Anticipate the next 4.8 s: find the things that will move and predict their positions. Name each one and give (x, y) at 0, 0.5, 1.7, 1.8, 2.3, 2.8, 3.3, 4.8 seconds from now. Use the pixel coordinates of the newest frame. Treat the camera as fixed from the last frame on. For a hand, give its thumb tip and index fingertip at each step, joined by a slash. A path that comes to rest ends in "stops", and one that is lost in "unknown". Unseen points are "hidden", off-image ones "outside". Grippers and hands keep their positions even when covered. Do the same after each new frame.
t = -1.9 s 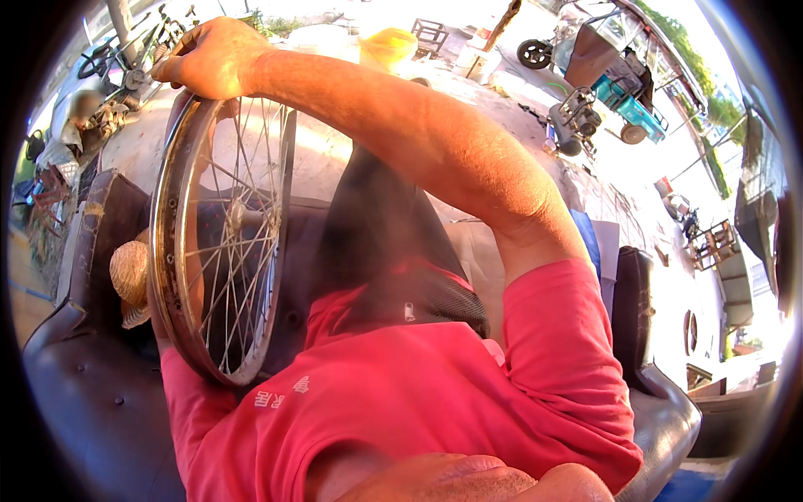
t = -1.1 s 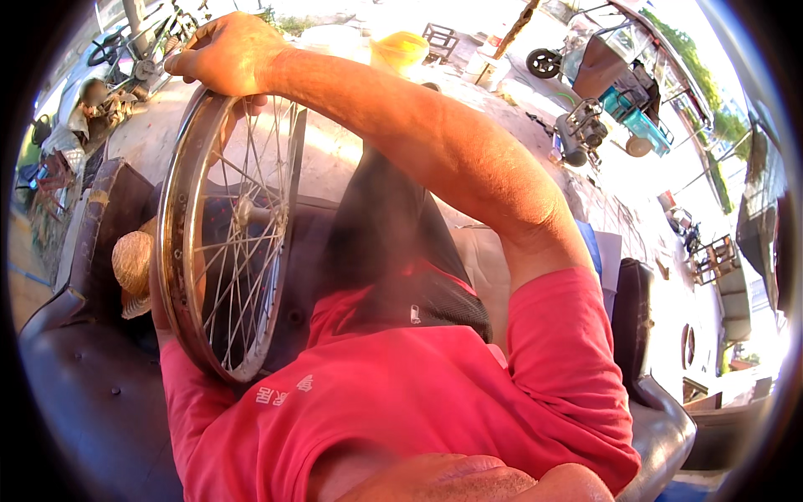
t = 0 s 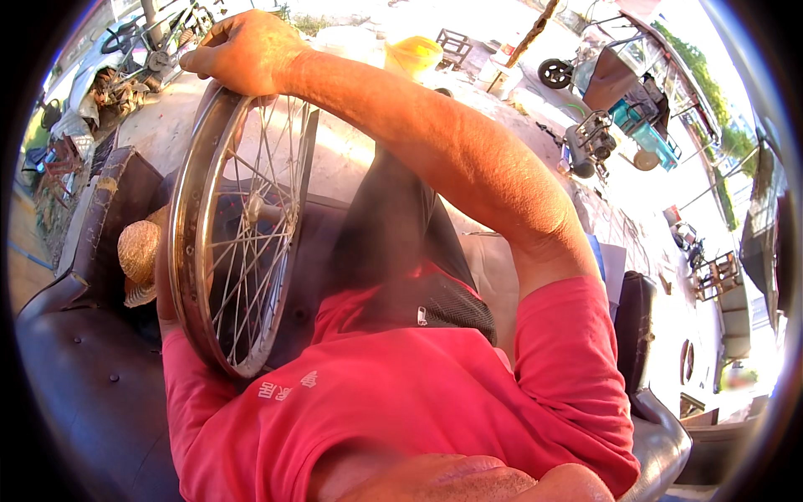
spoked metal bicycle wheel: (243, 218) (242, 223) (241, 220) (240, 220) (244, 194) (258, 201) (273, 199) (314, 202)
right hand: (185, 68)/(206, 59) (187, 67)/(202, 54) (216, 19)/(221, 40) (216, 24)/(222, 42) outside/(203, 20) (184, 28)/(207, 45) (219, 4)/(228, 18) outside/(257, 2)

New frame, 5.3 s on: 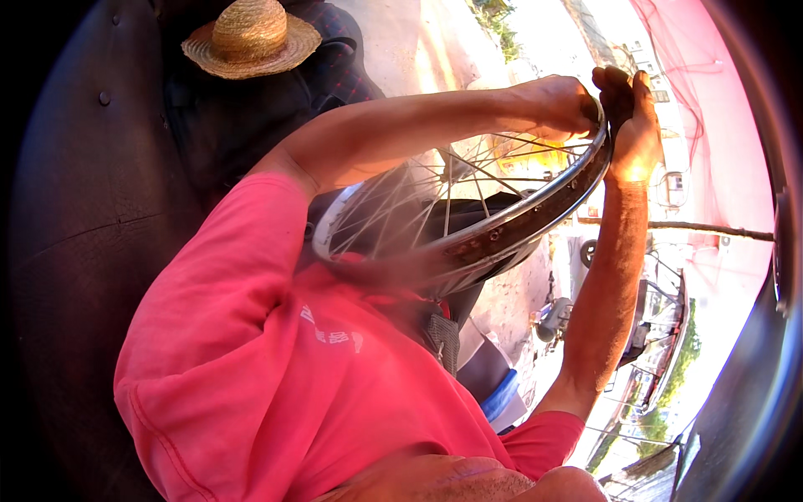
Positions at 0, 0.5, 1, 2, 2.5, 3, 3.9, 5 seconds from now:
spoked metal bicycle wheel: (459, 195) (459, 192) (462, 188) (468, 186) (469, 187) (467, 185) stops
left hand: (595, 134)/(587, 131) (585, 124)/(583, 128) (589, 121)/(586, 133) (587, 114)/(589, 122) (586, 116)/(587, 125) (584, 105)/(584, 109) (579, 113)/(581, 117) (582, 124)/(586, 124)
right hand: (633, 85)/(605, 69) (621, 81)/(600, 72) (620, 76)/(598, 69) (616, 75)/(596, 71) stops

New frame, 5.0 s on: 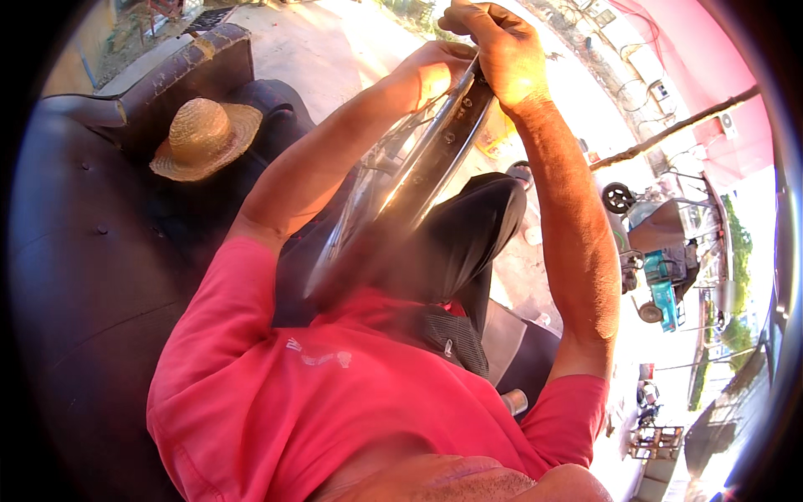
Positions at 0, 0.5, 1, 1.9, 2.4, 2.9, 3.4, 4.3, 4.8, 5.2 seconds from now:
spoked metal bicycle wheel: (399, 179) (369, 167) (363, 178) (404, 153) (412, 153) (414, 153) (382, 164) (380, 157) stops
left hand: (482, 73)/(491, 72) (484, 35)/(474, 33) (469, 57)/(463, 50) (388, 56)/(416, 25) (502, 52)/(502, 32) (519, 57)/(505, 48) (530, 82)/(504, 55) (559, 61)/(524, 43) (546, 55)/(527, 56) (539, 52)/(521, 51)
right hand: (467, 7)/(453, 16) (556, 13)/outside (456, 67)/(451, 64) (410, 52)/(415, 58) (441, 57)/(436, 57) (441, 56)/(440, 57) (436, 66)/(434, 62) (444, 53)/(436, 53) (473, 59)/(481, 58) (457, 48)/(448, 51)

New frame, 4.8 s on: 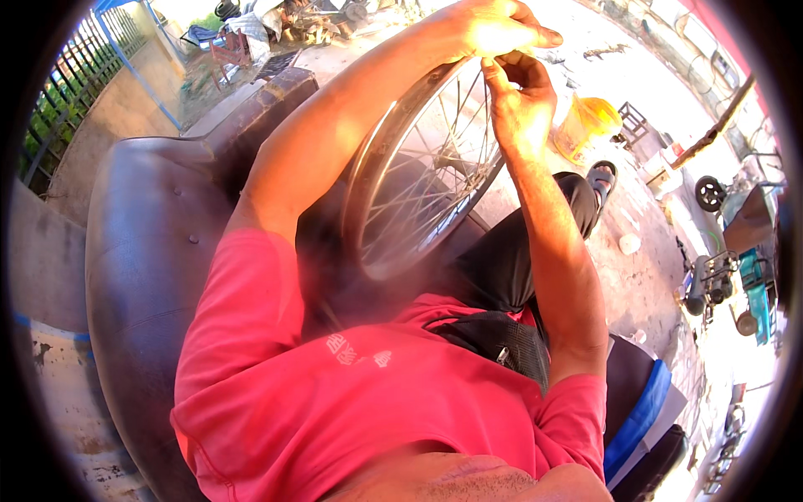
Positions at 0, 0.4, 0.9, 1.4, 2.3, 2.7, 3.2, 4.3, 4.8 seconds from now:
spoked metal bicycle wheel: (429, 166) (428, 163) (426, 162) (422, 164) (413, 171) (417, 170) (409, 182) (400, 192) (388, 191)
left hand: (548, 37)/(538, 44) (540, 36)/(529, 42) (539, 37)/(530, 41) (535, 41)/(527, 43) (538, 47)/(526, 52) (532, 47)/(528, 49) (534, 69)/(528, 61) (516, 107)/(494, 79) (499, 106)/(480, 82)
right hand: (488, 62)/(499, 59) (473, 56)/(469, 61) (474, 62)/(468, 63) (477, 53)/(485, 55) (474, 50)/(471, 57) (498, 53)/(505, 55) (510, 50)/(504, 47) (510, 68)/(514, 64) (478, 57)/(488, 55)

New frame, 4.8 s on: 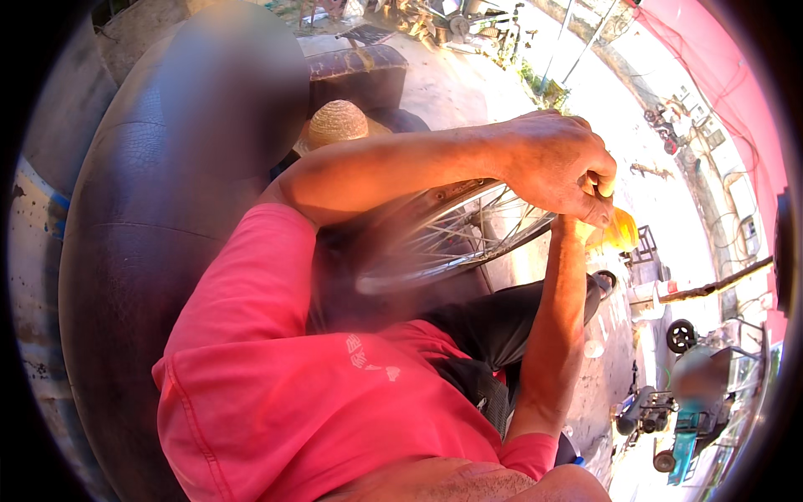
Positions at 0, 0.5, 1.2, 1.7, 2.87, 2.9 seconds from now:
spoked metal bicycle wheel: (454, 226) (459, 229) (478, 226) (467, 217) (485, 243) (483, 246)
left hand: (600, 223)/(591, 191) (597, 225)/(592, 198) (583, 199)/(599, 171) (546, 204)/(561, 163) (504, 285)/(538, 236) (503, 288)/(536, 237)
right hand: (584, 157)/(587, 155) (589, 162)/(581, 162) (638, 180)/(634, 175) (588, 144)/(593, 156) (576, 181)/(586, 190) (575, 181)/(584, 190)

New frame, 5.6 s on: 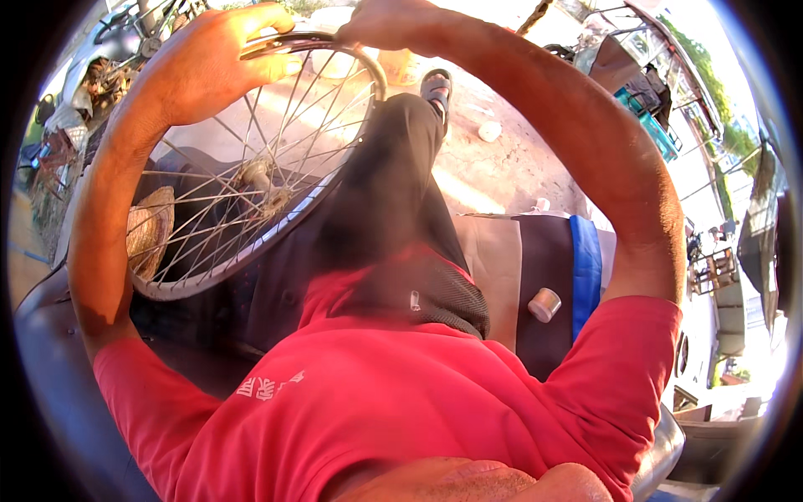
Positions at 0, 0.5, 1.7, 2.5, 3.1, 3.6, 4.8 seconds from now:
spoked metal bicycle wheel: (251, 173) (224, 170) (224, 172) (223, 171) (222, 171) (224, 172) (212, 175)
left hand: (280, 57)/(280, 24) (266, 40)/(262, 27) (271, 72)/(246, 50) (275, 53)/(246, 42) (264, 84)/(251, 55) (262, 85)/(251, 52) (256, 92)/(250, 54)
right hand: (336, 33)/(360, 43) (328, 33)/(346, 42) (331, 36)/(345, 41) (332, 38)/(346, 40) (331, 42)/(339, 46) (329, 41)/(348, 49) (381, 5)/(372, 17)

